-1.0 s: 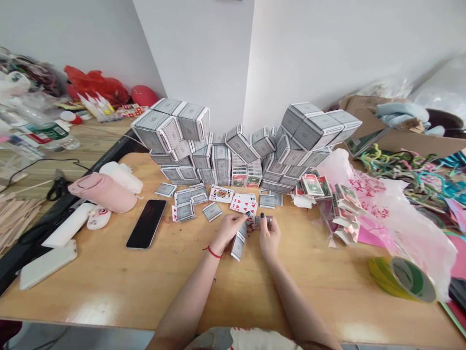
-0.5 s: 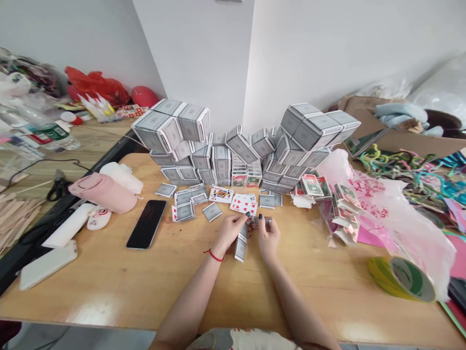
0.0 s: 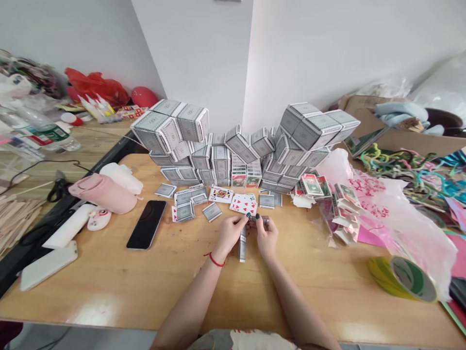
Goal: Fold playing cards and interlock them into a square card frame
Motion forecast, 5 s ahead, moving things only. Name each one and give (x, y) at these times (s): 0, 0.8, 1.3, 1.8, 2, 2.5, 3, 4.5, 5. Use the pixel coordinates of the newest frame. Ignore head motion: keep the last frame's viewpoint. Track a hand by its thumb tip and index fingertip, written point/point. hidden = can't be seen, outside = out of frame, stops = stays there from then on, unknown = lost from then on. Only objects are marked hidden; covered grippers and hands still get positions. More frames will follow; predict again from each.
chain of interlocked folded cards: (243, 240) (240, 243) (240, 242) (239, 242) (239, 241) (231, 232) (227, 227) stops
red-suited playing card: (244, 203) (244, 203) (244, 203) (244, 203) (244, 203) (244, 203) (247, 206) (253, 212) (256, 214)
left hand: (247, 218)/(248, 228) (248, 219)/(250, 228) (248, 227)/(251, 227) (247, 229)/(249, 233) (248, 226)/(250, 231) (234, 213)/(236, 214) (228, 208)/(230, 209) stops
right hand: (259, 218)/(257, 223) (254, 217)/(253, 224) (258, 218)/(255, 220) (255, 218)/(253, 222) (254, 219)/(251, 221) (255, 215)/(253, 208) (252, 217)/(255, 206) (266, 215)/(262, 217) (270, 218)/(262, 217)

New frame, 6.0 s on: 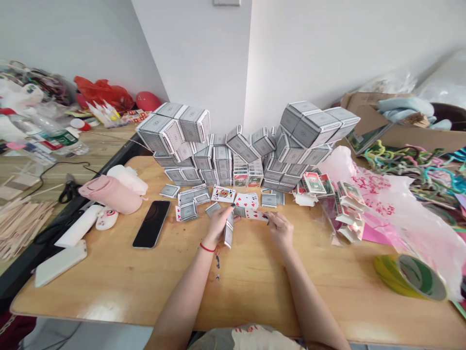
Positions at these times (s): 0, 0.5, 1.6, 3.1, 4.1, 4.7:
chain of interlocked folded cards: (229, 227) (230, 227) (231, 226) (232, 228) (203, 243) (212, 235)
folded gray card square: (213, 209) (213, 209) (213, 209) (213, 209) (213, 209) (244, 216)
red-suited playing card: (257, 215) (254, 214) (250, 216) (250, 216) (221, 222) (227, 213)
left hand: (234, 208)/(236, 210) (234, 209)/(236, 212) (235, 208)/(238, 212) (238, 210)/(239, 213) (203, 222)/(208, 223) (210, 216)/(213, 215)
right hand: (270, 217)/(262, 216) (266, 217)/(256, 216) (260, 219)/(252, 218) (256, 216)/(252, 217) (218, 222)/(218, 205) (243, 224)/(249, 207)

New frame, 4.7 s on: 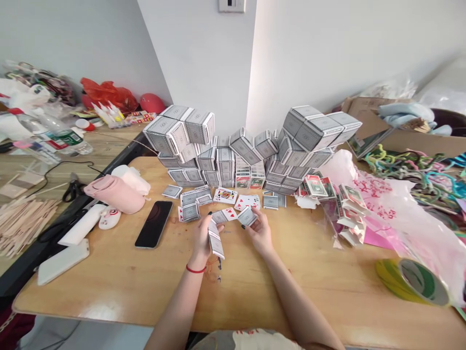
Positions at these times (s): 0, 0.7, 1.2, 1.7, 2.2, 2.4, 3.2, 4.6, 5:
chain of interlocked folded cards: (214, 235) (217, 233) (219, 237) (227, 240) (229, 239) (228, 240) (228, 241) (232, 241) (237, 238)
folded gray card square: (247, 217) (246, 218) (251, 218) (255, 221) (255, 223) (254, 224) (253, 228) stops
red-suited playing card: (230, 214) (230, 211) (236, 217) (240, 221) (240, 223) (241, 225) (240, 228) (242, 231) (243, 230)
left hand: (213, 216)/(215, 216) (214, 215)/(216, 215) (221, 217)/(222, 217) (230, 221)/(232, 222) (231, 219)/(235, 222) (233, 221)/(235, 224) (231, 223)/(233, 230) (235, 225)/(234, 230) (239, 224)/(238, 229)
right hand: (245, 225)/(251, 209) (245, 227)/(249, 212) (248, 224)/(254, 209) (250, 223)/(254, 217) (251, 223)/(254, 217) (251, 224)/(253, 217) (248, 228)/(243, 220) (249, 229)/(246, 222) (249, 228)/(248, 223)

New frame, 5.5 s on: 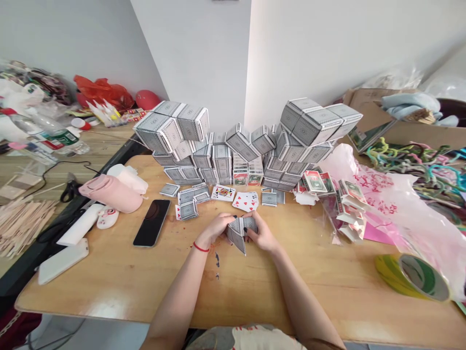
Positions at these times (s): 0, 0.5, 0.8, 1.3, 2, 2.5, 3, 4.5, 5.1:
chain of interlocked folded cards: (236, 236) (237, 232) (224, 234) stops
folded gray card square: (249, 226) (252, 219) (248, 218) (243, 211) (240, 208) (240, 208) (240, 209) (244, 213) (244, 216)
red-suited playing card: (245, 201) (245, 201) (245, 201) (245, 201) (256, 205) (259, 204) (259, 205) (261, 215) (262, 218)
left hand: (238, 221)/(237, 226) (238, 216)/(241, 213) (232, 215)/(237, 214) (225, 212)/(230, 214) (222, 211)/(226, 214) (223, 211)/(227, 214) (223, 211)/(227, 213) (227, 212)/(228, 216) (228, 214)/(228, 220)
right hand: (247, 232)/(245, 221) (250, 223)/(254, 206) (254, 217)/(247, 218) (252, 214)/(254, 199) (257, 216)/(265, 204) (259, 213)/(270, 204) (259, 214)/(269, 204) (269, 212)/(267, 213) (270, 216)/(266, 216)

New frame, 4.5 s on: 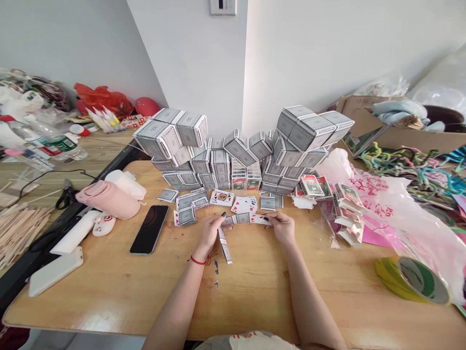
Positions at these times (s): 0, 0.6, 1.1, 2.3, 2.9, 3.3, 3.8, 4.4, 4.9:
chain of interlocked folded cards: (224, 239) (224, 240) (224, 240) (225, 238) (230, 242) (243, 235) (243, 234) (231, 253) (231, 255)
folded gray card square: (243, 218) (243, 221) (245, 223) (244, 223) (246, 220) (248, 220) (244, 220) (239, 228) (237, 228)
red-suited playing card: (260, 220) (261, 223) (262, 224) (257, 224) (256, 212) (255, 213) (252, 214) hidden hidden
left hand: (226, 217)/(227, 221) (227, 219)/(227, 225) (228, 219)/(230, 223) (227, 217)/(228, 223) (234, 223)/(240, 224) (242, 227)/(247, 223) (243, 230)/(248, 223) (244, 229)/(244, 225) (243, 233)/(243, 229)
right hand: (268, 217)/(266, 217) (269, 220)/(265, 221) (271, 220)/(264, 222) (260, 219)/(254, 221) (258, 212)/(257, 209) (258, 210)/(255, 209) (253, 211)/(250, 213) (250, 224)/(239, 219) (250, 235)/(236, 228)

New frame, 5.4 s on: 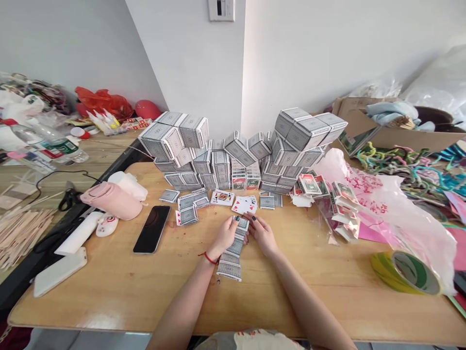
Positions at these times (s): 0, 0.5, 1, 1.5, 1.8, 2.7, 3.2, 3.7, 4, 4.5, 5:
chain of interlocked folded cards: (233, 251) (233, 252) (235, 253) (234, 259) (234, 259) (240, 249) (241, 248) (242, 242) (242, 242) (240, 238) (221, 224)
folded gray card square: (241, 226) (241, 226) (242, 226) (242, 226) (243, 223) (227, 219) (224, 218) (223, 217) (226, 215) (231, 212) (213, 204)
red hearts playing card: (245, 205) (245, 205) (245, 205) (245, 205) (245, 205) (245, 207) (246, 212) (248, 206) (251, 205) (254, 206) (265, 210)
left hand: (241, 219)/(242, 224) (244, 222)/(242, 226) (241, 218)/(240, 225) (240, 217)/(242, 224) (238, 217)/(244, 219) (221, 213)/(231, 213) (220, 213)/(227, 209) (226, 216)/(221, 205) (233, 231)/(232, 219) (248, 244)/(250, 246) (231, 236)/(235, 237)
right hand: (253, 221)/(246, 220) (247, 220)/(247, 230) (245, 219)/(241, 225) (246, 218)/(241, 221) (250, 215)/(243, 219) (246, 218)/(253, 204) (251, 214)/(255, 213) (256, 212)/(256, 215) (258, 210)/(257, 216) (262, 212)/(261, 209) (269, 211)/(266, 211)

